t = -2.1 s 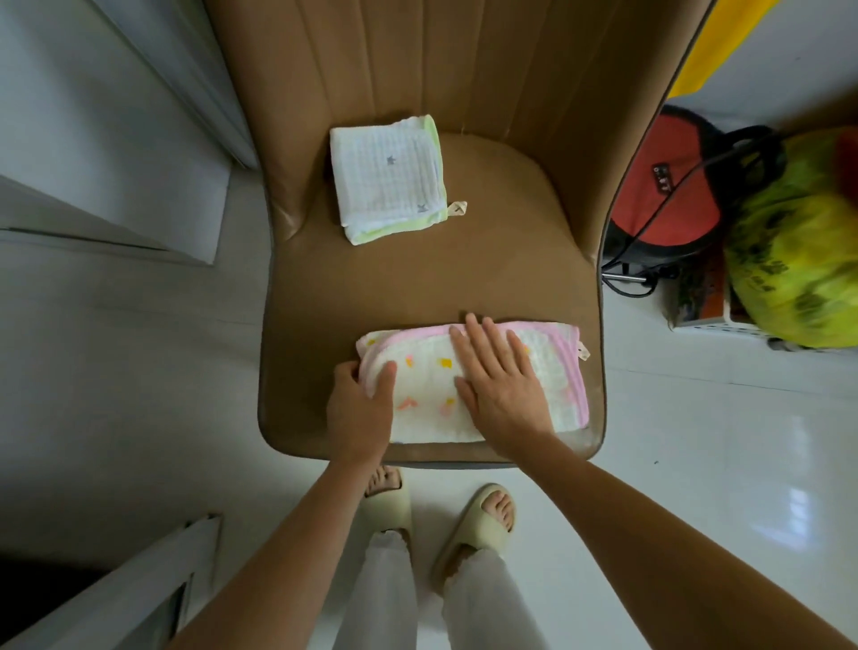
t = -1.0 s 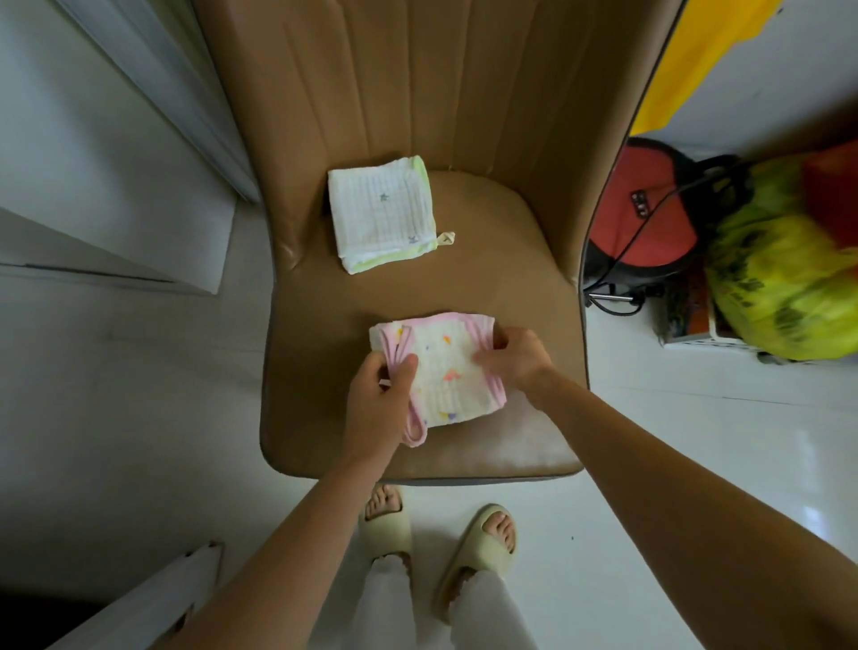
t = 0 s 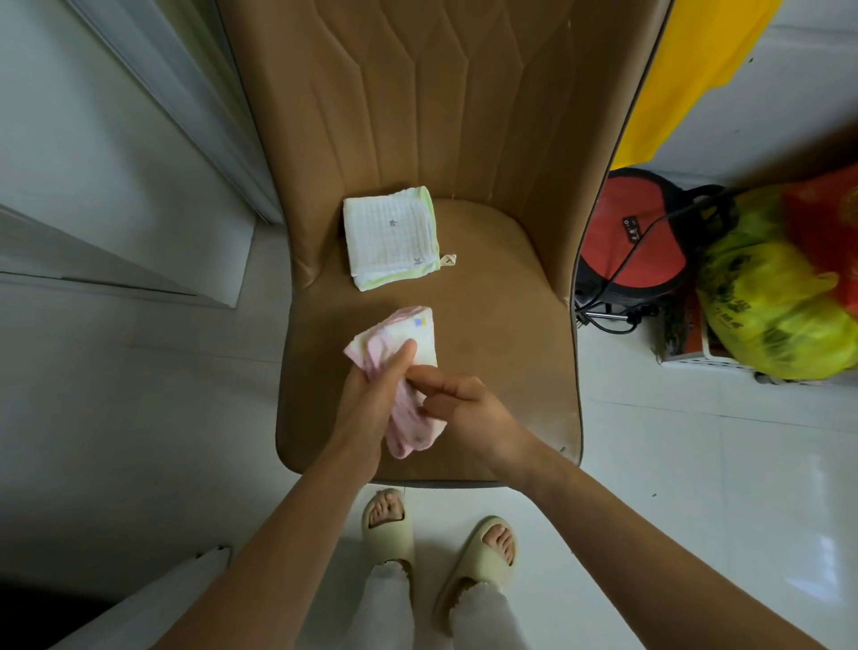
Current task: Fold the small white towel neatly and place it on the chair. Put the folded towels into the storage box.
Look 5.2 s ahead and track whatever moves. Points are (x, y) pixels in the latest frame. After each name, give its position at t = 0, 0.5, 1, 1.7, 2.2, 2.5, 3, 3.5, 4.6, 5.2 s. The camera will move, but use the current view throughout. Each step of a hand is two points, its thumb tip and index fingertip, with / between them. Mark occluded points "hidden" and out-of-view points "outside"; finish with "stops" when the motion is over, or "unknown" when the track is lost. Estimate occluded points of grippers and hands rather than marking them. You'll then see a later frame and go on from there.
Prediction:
white patterned towel with pink trim: (399, 373) (324, 338) (314, 300) (372, 290) (441, 272) outside hidden hidden hidden outside
white towel with green trim: (391, 237) (388, 233) (375, 250) hidden hidden hidden hidden hidden hidden outside
left hand: (409, 335)/(407, 334) (315, 301)/(325, 311) (285, 253)/(321, 266) (349, 256)/(352, 258) (418, 227)/(438, 243) outside unknown
right hand: (422, 403)/(389, 378) (413, 234)/(446, 238) (374, 264)/(383, 260) (402, 253)/(382, 273) (470, 254)/(451, 261) outside unknown

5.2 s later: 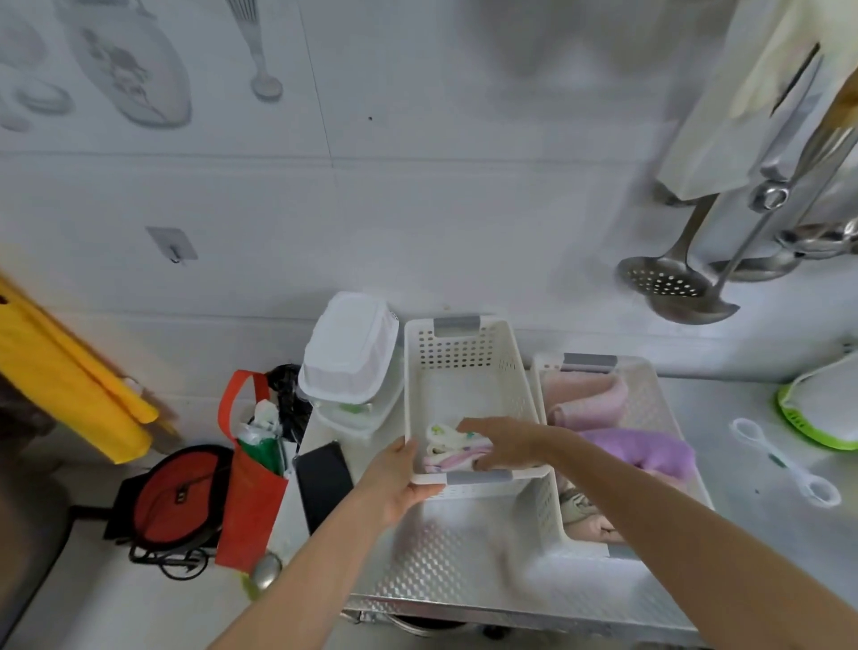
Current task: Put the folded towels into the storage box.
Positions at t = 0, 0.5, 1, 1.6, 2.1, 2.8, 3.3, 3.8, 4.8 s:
white patterned towel with pink trim: (453, 458) (466, 456) (473, 449) stops
white towel with green trim: (449, 437) (447, 431) (475, 425) stops
left hand: (424, 446)/(435, 444) (416, 435)/(422, 435) (421, 396)/(422, 380) outside unknown
right hand: (478, 466)/(458, 424) (452, 429)/(454, 419) (499, 398)/(501, 404) outside unknown

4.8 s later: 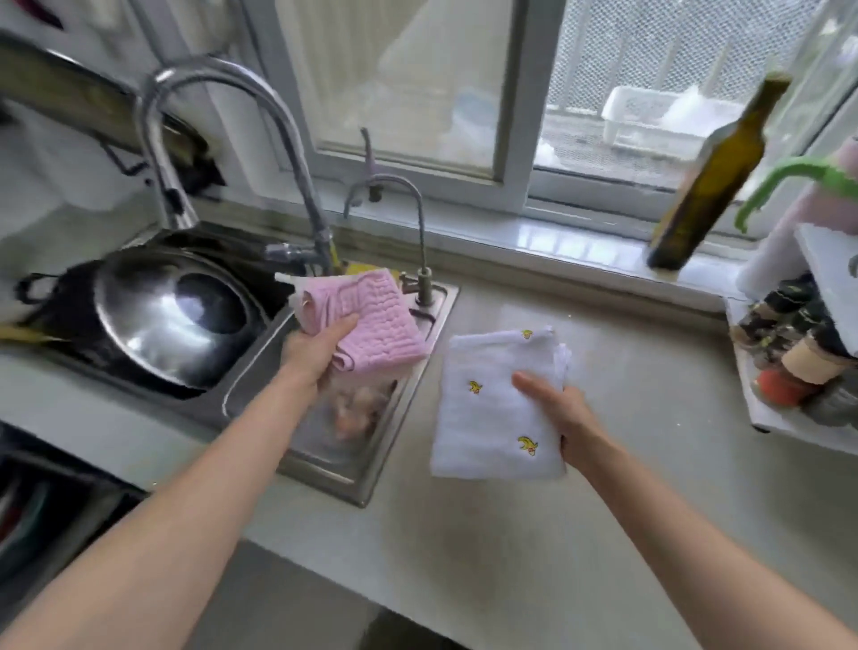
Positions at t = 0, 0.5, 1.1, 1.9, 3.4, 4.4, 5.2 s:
white towel with yellow prints: (499, 405) outside outside hidden outside hidden hidden
stack of pink towels: (365, 322) outside hidden hidden hidden hidden hidden
left hand: (358, 321)/(347, 327) outside unknown
right hand: (514, 378)/(511, 382) outside outside unknown

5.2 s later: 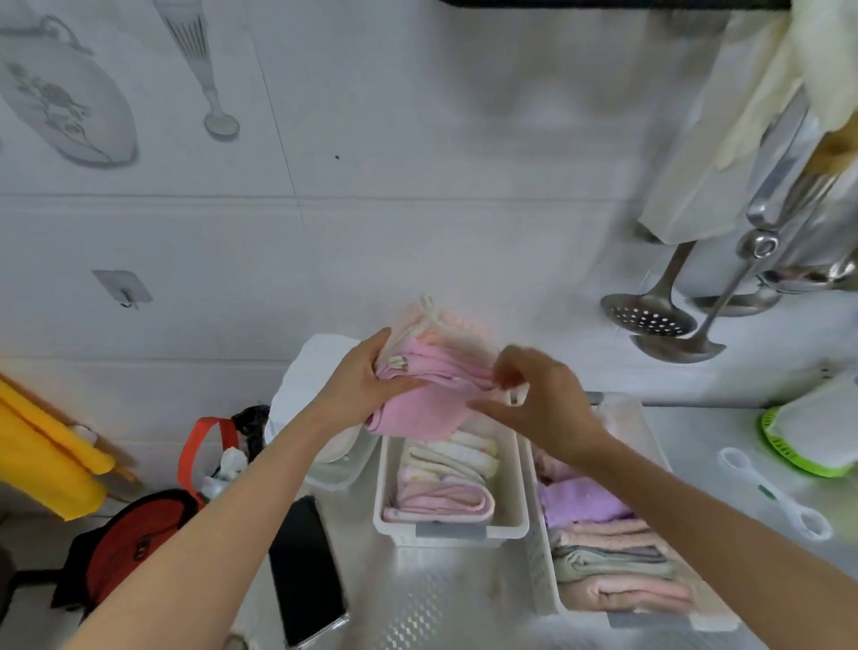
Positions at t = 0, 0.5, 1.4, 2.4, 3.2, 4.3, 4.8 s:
white towel with green trim: (449, 458) (449, 458) (472, 472) (467, 501) (409, 505) stops
white towel with yellow prints: (451, 379) (451, 379) (451, 379) (451, 379) (467, 383) (460, 403) (456, 402)
stack of pink towels: (432, 382) (482, 367) (534, 368) (423, 429) (432, 458) hidden (410, 480)
left hand: (425, 377)/(412, 352) (450, 376)/(436, 342) (453, 482)/(452, 474) (439, 525)/(468, 479) (434, 396)/(462, 357) (441, 376)/(444, 364) (450, 387)/(445, 368)
right hand: (467, 404)/(487, 379) (497, 358)/(515, 334) (549, 370)/(578, 343) (458, 454)/(441, 419) (449, 481)/(440, 421) unknown

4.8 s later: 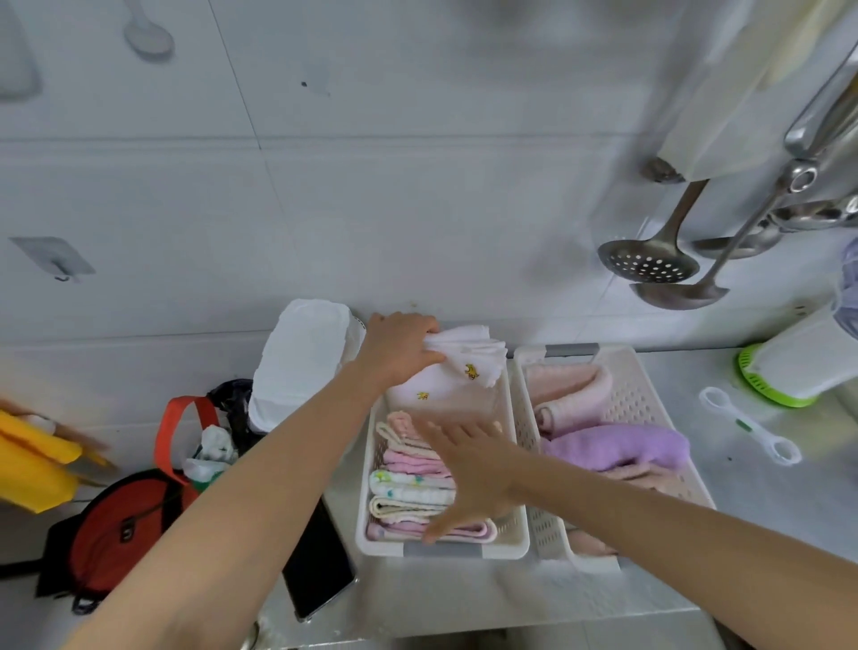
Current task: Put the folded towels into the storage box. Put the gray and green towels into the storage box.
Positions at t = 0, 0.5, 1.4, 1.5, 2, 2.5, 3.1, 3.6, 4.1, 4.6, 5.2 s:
stack of pink towels: (413, 449) (433, 423) stops
left hand: (445, 349)/(438, 329) (426, 358)/(430, 336) outside outside unknown
right hand: (422, 535)/(414, 417) (447, 473)/(435, 398) outside outside unknown

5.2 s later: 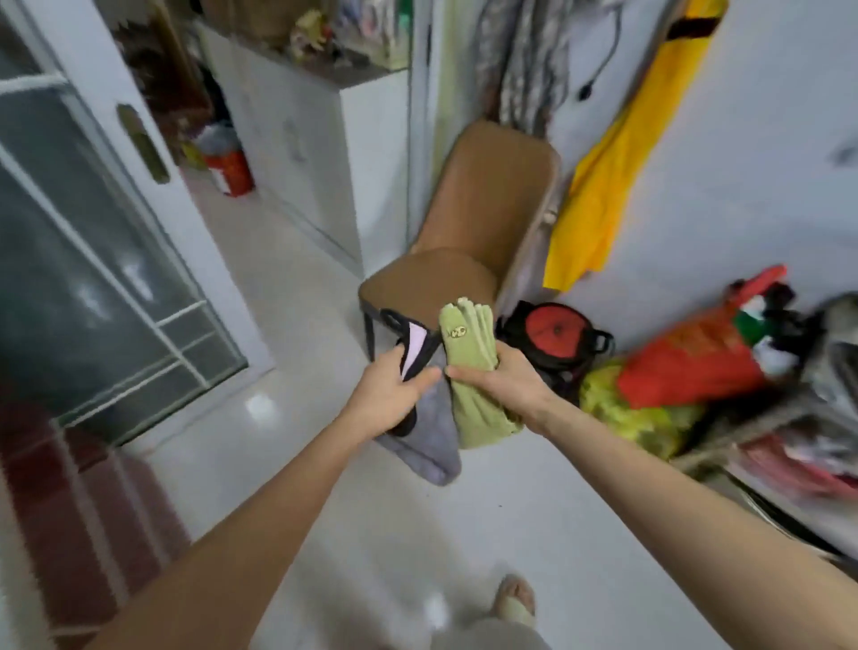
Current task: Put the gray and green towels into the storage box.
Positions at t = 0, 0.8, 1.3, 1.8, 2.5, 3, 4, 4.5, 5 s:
gray towel with black trim: (422, 409) outside outside outside outside stops
green towel: (476, 373) outside outside outside outside outside outside outside outside
left hand: (434, 368)/(425, 365) outside outside outside outside outside outside outside outside
right hand: (445, 369)/(458, 353) outside outside outside outside outside outside outside outside

